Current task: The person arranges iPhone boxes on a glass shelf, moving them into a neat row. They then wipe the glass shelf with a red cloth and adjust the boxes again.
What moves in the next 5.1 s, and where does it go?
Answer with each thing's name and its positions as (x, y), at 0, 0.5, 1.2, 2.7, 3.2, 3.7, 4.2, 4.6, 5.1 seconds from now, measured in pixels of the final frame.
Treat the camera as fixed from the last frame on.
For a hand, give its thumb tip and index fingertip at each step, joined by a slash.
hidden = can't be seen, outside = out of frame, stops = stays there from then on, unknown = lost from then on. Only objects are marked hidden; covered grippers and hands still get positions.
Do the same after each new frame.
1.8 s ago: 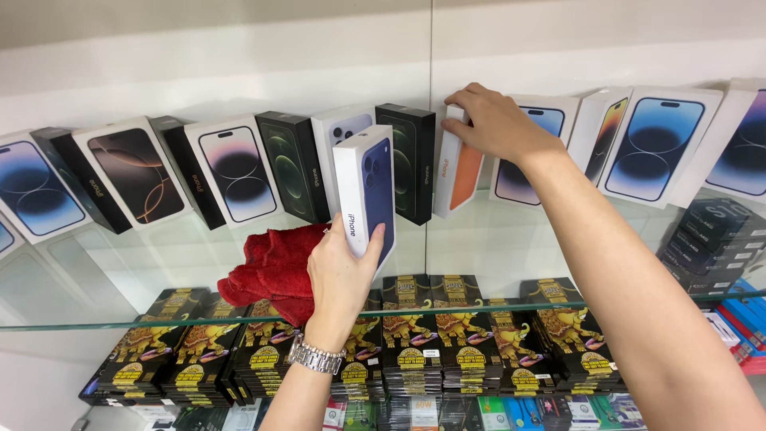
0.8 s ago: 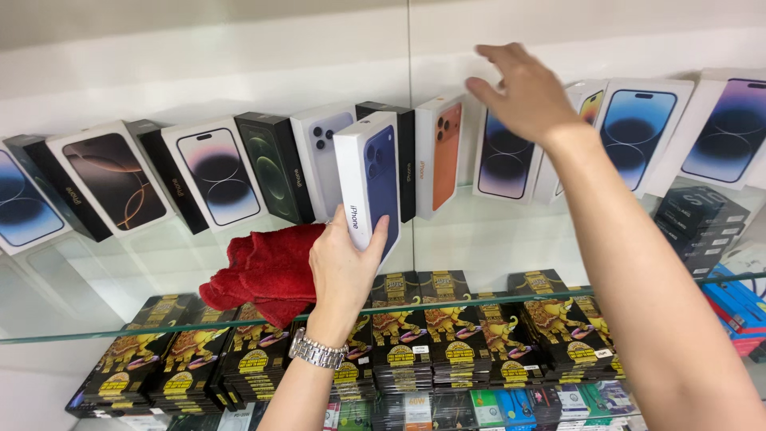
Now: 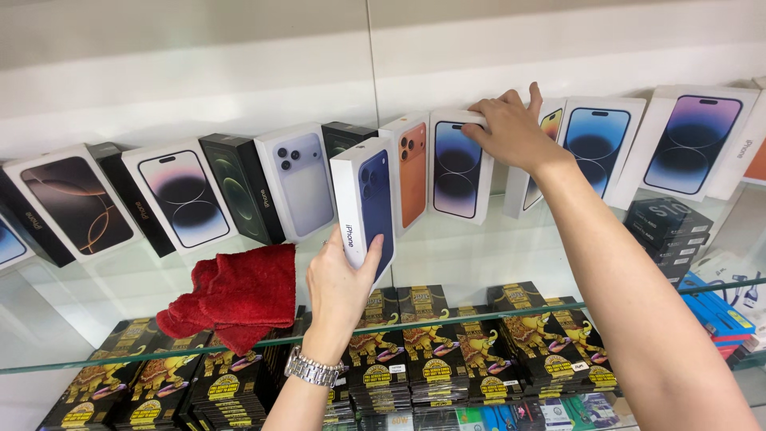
white iPhone box with navy phone: (364, 212) (364, 211) (468, 200) (443, 201) stops
white iPhone box with blue-pink screen: (460, 168) (474, 157) stops
white iPhone box with gold screen: (539, 138) (539, 138) (539, 138) (551, 156) (537, 159) stops
white iPhone box with blue screen: (595, 146) (595, 146) (595, 146) (595, 146) (595, 146) (595, 146) (596, 154) (576, 153) (579, 153)
left hand: (378, 238)/(355, 227) (379, 238)/(358, 231) (475, 238)/(444, 220) (464, 235)/(436, 224) stops
right hand: (465, 130)/(474, 117) (460, 129)/(474, 85) (498, 244)/(484, 223) (550, 129)/(524, 112) (538, 123)/(509, 111) (649, 139)/(669, 138) (616, 114)/(638, 102) (597, 109)/(614, 105) (601, 110)/(619, 103)

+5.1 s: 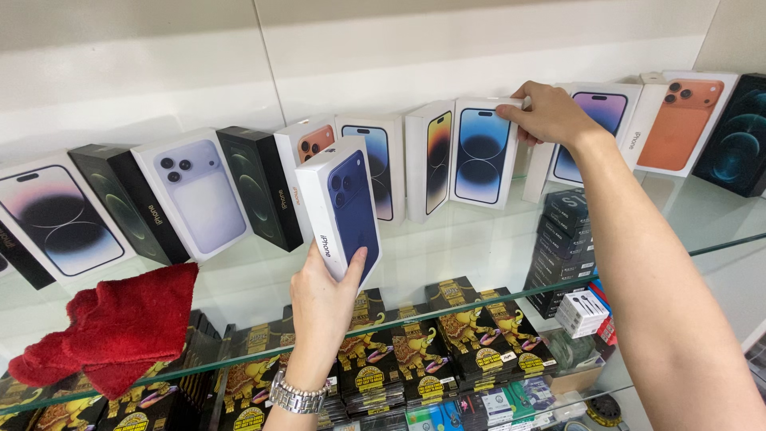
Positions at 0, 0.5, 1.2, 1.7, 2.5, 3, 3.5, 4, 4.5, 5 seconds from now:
white iPhone box with navy phone: (339, 212) (336, 214) (391, 200) (423, 206) stops
white iPhone box with steel-blue phone: (537, 171) (537, 171) (537, 171) (537, 171) (547, 148) (531, 151) (525, 157) stops
white iPhone box with purple screen: (597, 123) (597, 123) (597, 123) (597, 123) (597, 123) (597, 123) (597, 123) (588, 141) (581, 146) (575, 149)
left hand: (363, 252)/(339, 239) (361, 254)/(337, 240) (414, 240)/(390, 228) (443, 240)/(421, 231) (443, 249)/(421, 243) (440, 250)/(419, 246) stops
right hand: (499, 111)/(517, 103) (496, 113)/(515, 107) (563, 140)/(588, 110) (506, 196)/(560, 176) (530, 205)/(555, 160) (516, 207)/(541, 168) (602, 168)/(634, 163) (593, 169)/(612, 158) (595, 164)/(603, 156) (604, 178)/(654, 160)

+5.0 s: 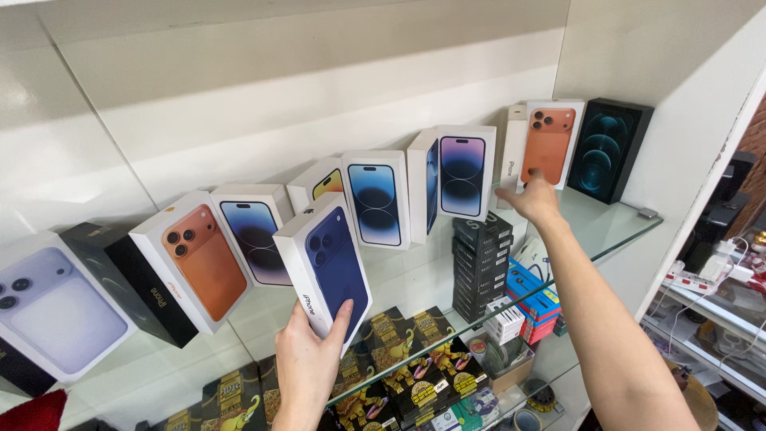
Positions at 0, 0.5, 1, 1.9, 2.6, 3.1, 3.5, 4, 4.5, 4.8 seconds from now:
white iPhone box with navy phone: (324, 266) (323, 266) (325, 270) (373, 248) (524, 193) (509, 191) stops
cream iPhone box: (512, 150) (510, 157) (510, 163) (510, 128) stops
white iPhone box with orange phone: (548, 144) (548, 144) (548, 144) (548, 144) (548, 144) (555, 146) (547, 145) (555, 147) (570, 134) (570, 134)
left hand: (347, 307)/(324, 308) (348, 306)/(324, 307) (348, 307)/(327, 308) (395, 292)/(377, 286) (532, 227)/(508, 212) (522, 225)/(502, 222) stops
right hand: (497, 195)/(534, 173) (493, 206)/(516, 198) (505, 217)/(520, 169) (510, 220)/(524, 177) (563, 193)/(583, 173) (563, 172)/(580, 161) (555, 170)/(566, 162) (560, 174)/(562, 172) (605, 157)/(626, 159) (614, 157)/(650, 156)

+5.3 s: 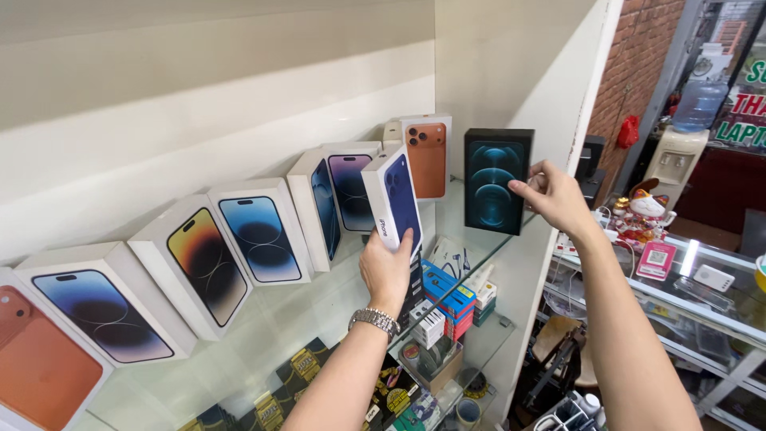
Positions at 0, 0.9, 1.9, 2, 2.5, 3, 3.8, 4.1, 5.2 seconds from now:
white iPhone box with navy phone: (393, 201) (403, 208) (435, 159) (470, 176) (483, 163) (477, 153) (459, 151) stops
black iPhone box with teal screen: (497, 181) (457, 210) (446, 220) (439, 221) (405, 201) (409, 204) (412, 204) (427, 206) (501, 157)
left hand: (409, 232)/(393, 227) (406, 239)/(382, 225) (441, 240)/(413, 229) (437, 238)/(407, 226) (407, 221)/(378, 219) (411, 225)/(382, 222) (414, 225)/(389, 219) (419, 231)/(387, 205) (437, 254)/(431, 246)
right hand: (512, 185)/(529, 183) (497, 186)/(466, 188) (472, 208)/(462, 197) (488, 201)/(476, 195) (456, 208)/(512, 179) (462, 200)/(484, 182) (462, 199)/(475, 179) (448, 239)/(441, 211) (506, 186)/(529, 189)

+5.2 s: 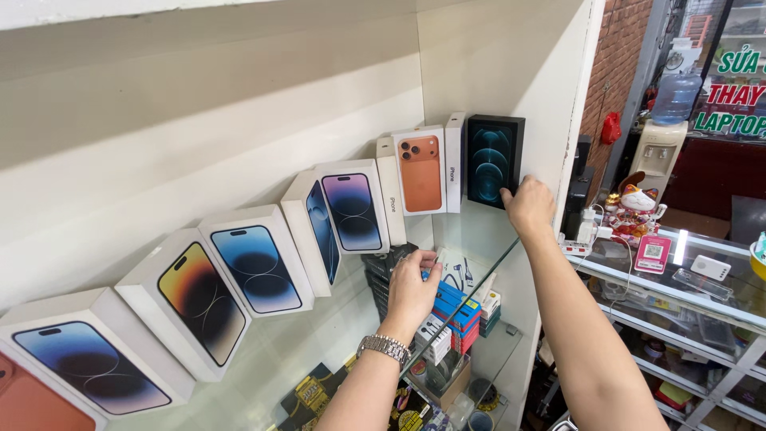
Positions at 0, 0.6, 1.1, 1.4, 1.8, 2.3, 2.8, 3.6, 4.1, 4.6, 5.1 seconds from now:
black iPhone box with teal screen: (493, 162) (480, 171) (480, 171) hidden hidden hidden hidden hidden hidden hidden hidden
left hand: (439, 265)/(433, 258) (492, 304)/(479, 284) (300, 381)/(293, 367) outside unknown
right hand: (501, 190)/(524, 190) (483, 261)/(476, 282) (329, 349)/(344, 371) outside outside unknown

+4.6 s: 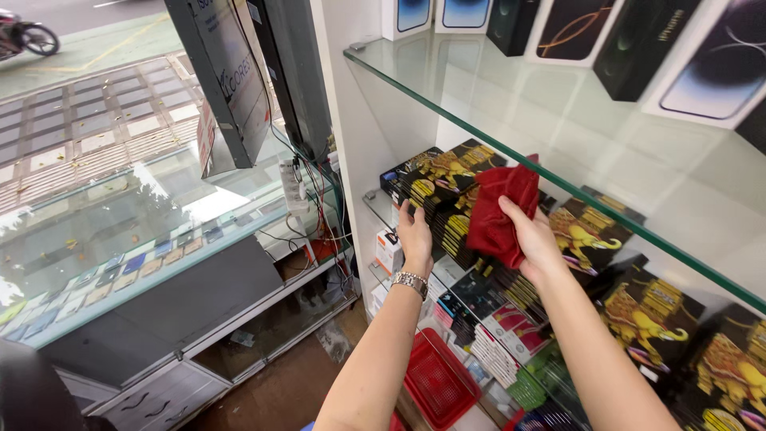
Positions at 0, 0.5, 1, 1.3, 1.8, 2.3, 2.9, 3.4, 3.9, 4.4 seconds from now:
red cloth: (503, 212) (406, 170) (429, 150) (441, 155) (429, 151) (380, 181) (417, 158) (524, 255) outside outside
black tiger-print screen protector pack: (401, 175) (401, 175) (408, 173) (407, 168) (361, 168) (339, 149) (400, 231) (470, 250) (632, 393) outside
left hand: (419, 207)/(405, 198) (384, 188)/(395, 188) (389, 182)/(395, 192) (391, 176)/(395, 183) (351, 177)/(353, 177) (324, 177)/(333, 170) (393, 197)/(408, 204) (459, 224)/(473, 231) (622, 376)/(617, 349) outside
right hand: (506, 198)/(503, 189) (401, 191)/(404, 169) (430, 146)/(445, 145) (445, 151)/(457, 152) (431, 144)/(443, 143) (360, 172)/(386, 166) (408, 171)/(417, 155) (509, 231)/(516, 226) (708, 414)/(702, 411) outside

